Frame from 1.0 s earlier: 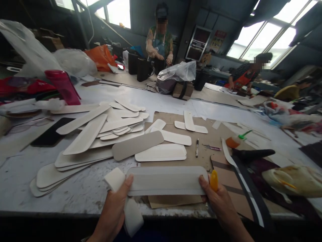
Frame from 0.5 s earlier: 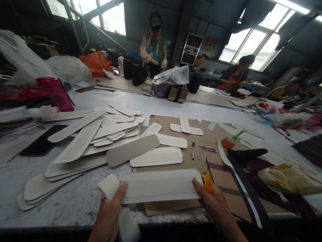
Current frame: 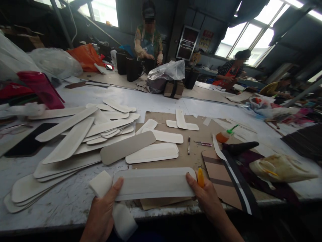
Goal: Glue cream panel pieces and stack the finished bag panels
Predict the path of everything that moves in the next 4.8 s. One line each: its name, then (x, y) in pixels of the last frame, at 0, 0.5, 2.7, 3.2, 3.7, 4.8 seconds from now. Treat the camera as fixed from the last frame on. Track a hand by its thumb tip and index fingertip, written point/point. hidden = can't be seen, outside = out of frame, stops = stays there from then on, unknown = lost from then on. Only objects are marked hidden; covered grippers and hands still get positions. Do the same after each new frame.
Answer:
cream panel with tape: (155, 183) (154, 184) hidden (132, 173) (147, 173) (154, 173)
white tape strip: (116, 205) (115, 206) (115, 178) (108, 177) (111, 193) (133, 189)
yellow utility knife: (201, 177) (198, 181) hidden hidden (191, 170) (194, 179)
grey-backed cream panel: (128, 147) (128, 147) (128, 147) (128, 147) (128, 147) (143, 164)
left hand: (122, 179)/(123, 175) (121, 180)/(121, 176) (116, 195)/(117, 189) (113, 181)/(112, 185) (116, 178)/(116, 186) (120, 180)/(127, 176)

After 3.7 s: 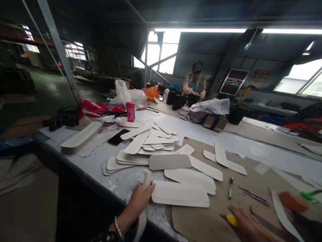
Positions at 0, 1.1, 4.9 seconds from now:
white tape strip: (144, 198) (166, 199) (232, 172)
yellow utility knife: (232, 220) (237, 235) hidden
grey-backed cream panel: (170, 161) (181, 182) (182, 181)
cream rounded panel: (206, 168) (206, 168) (201, 162)
left hand: (156, 184)/(153, 192) (159, 187)/(164, 188) (180, 197)/(175, 171)
right hand: (234, 217)/(227, 208) (227, 222)/(232, 222) (221, 179)/(218, 177)

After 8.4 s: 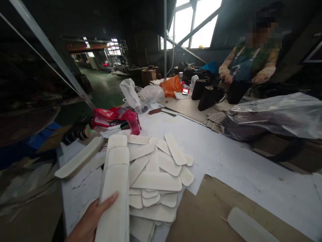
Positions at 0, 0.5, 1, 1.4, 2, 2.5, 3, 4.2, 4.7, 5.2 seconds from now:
stack of cream panels: (136, 185) (147, 175) (158, 176) (160, 184) (190, 185) (168, 205) (176, 208) (174, 197) (178, 191) (180, 193)
left hand: (121, 193)/(122, 196) (115, 182)/(122, 184) (128, 180)/(133, 181) (134, 174)/(138, 177) (151, 184)/(161, 181) (129, 197)/(137, 195) (155, 203)/(158, 198) (161, 180)/(166, 181) (172, 202)/(171, 187) (170, 205)/(165, 186)

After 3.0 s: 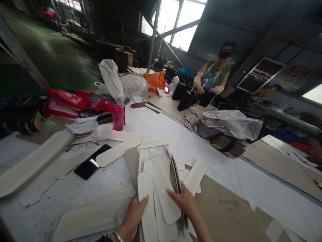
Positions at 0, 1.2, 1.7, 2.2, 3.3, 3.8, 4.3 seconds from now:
stack of cream panels: (160, 195) (161, 186) (166, 180) (168, 182) (173, 194) (165, 186) (163, 183)
left hand: (148, 196)/(149, 191) (158, 175)/(158, 175) (164, 191)/(161, 179) (161, 194)/(154, 179) (176, 208)/(171, 198) unknown
right hand: (170, 191)/(179, 183) (167, 193)/(165, 191) (175, 187)/(169, 187) (177, 181)/(173, 181) (181, 205)/(177, 204) (172, 199)/(168, 195) (165, 214)/(162, 202)

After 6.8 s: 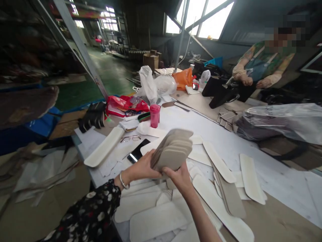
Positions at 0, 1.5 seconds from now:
stack of cream panels: (171, 151) (161, 157)
right hand: (165, 168)/(175, 153) (160, 147)/(166, 142)

